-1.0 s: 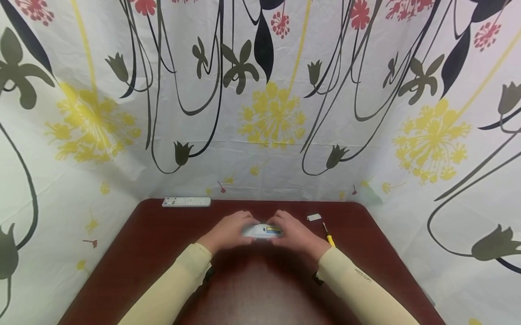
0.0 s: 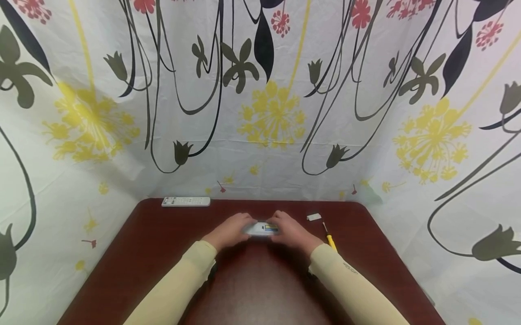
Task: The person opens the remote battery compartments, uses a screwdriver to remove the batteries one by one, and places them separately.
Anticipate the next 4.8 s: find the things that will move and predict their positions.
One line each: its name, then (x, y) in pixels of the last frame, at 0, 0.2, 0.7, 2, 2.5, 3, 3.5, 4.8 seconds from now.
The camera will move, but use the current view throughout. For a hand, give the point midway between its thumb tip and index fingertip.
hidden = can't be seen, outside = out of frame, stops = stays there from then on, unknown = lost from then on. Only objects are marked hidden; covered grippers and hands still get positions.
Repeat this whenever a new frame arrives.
right hand: (272, 231) (272, 229) (272, 228) (271, 228) (271, 228) (274, 225) (292, 223) (333, 232)

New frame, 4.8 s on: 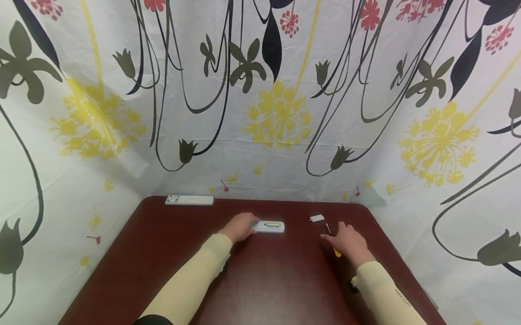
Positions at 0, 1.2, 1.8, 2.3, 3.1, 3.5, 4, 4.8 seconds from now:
yellow-handled screwdriver: (335, 245) (332, 236) (332, 237) (331, 237) (328, 232) (322, 231) (311, 230) (296, 224)
right hand: (336, 233) (336, 237) (339, 235) (338, 236) (333, 233) (326, 230) (311, 230) (294, 228)

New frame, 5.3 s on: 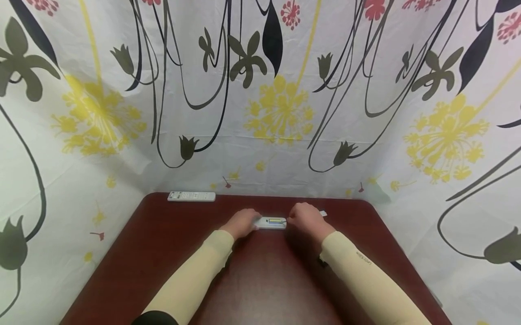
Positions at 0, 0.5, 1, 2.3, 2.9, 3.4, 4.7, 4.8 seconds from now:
yellow-handled screwdriver: (290, 219) (286, 217) hidden (292, 195) (290, 204) (290, 210) (288, 217) (288, 217)
blue battery: (275, 222) (275, 222) (275, 221) (268, 210) (277, 195) stops
right hand: (298, 224) (289, 216) (289, 214) (295, 200) (295, 207) (295, 214) (300, 215) (300, 215)

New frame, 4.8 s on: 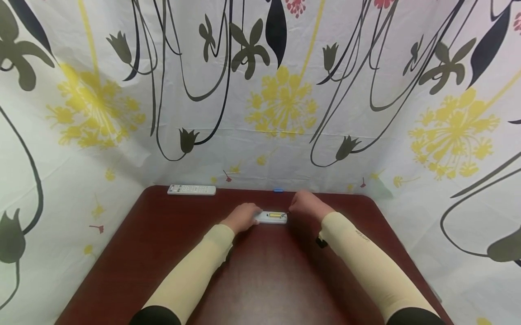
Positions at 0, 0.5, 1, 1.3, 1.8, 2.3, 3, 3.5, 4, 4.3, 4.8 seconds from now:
right hand: (301, 210) (297, 210) (298, 210) (295, 211) (292, 209) (285, 208) (284, 208) (286, 206) (293, 207) (297, 206) (298, 205)

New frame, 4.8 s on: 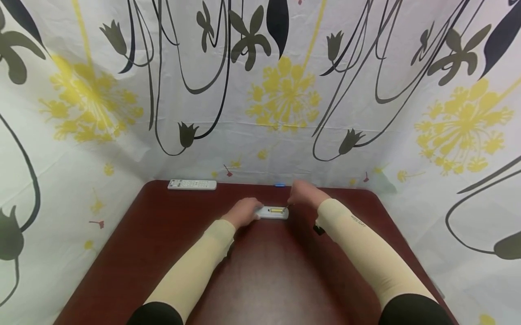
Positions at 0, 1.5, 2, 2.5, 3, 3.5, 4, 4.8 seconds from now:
right hand: (299, 201) (300, 200) (297, 202) (294, 204) (289, 207) (290, 211) (294, 211) (299, 204)

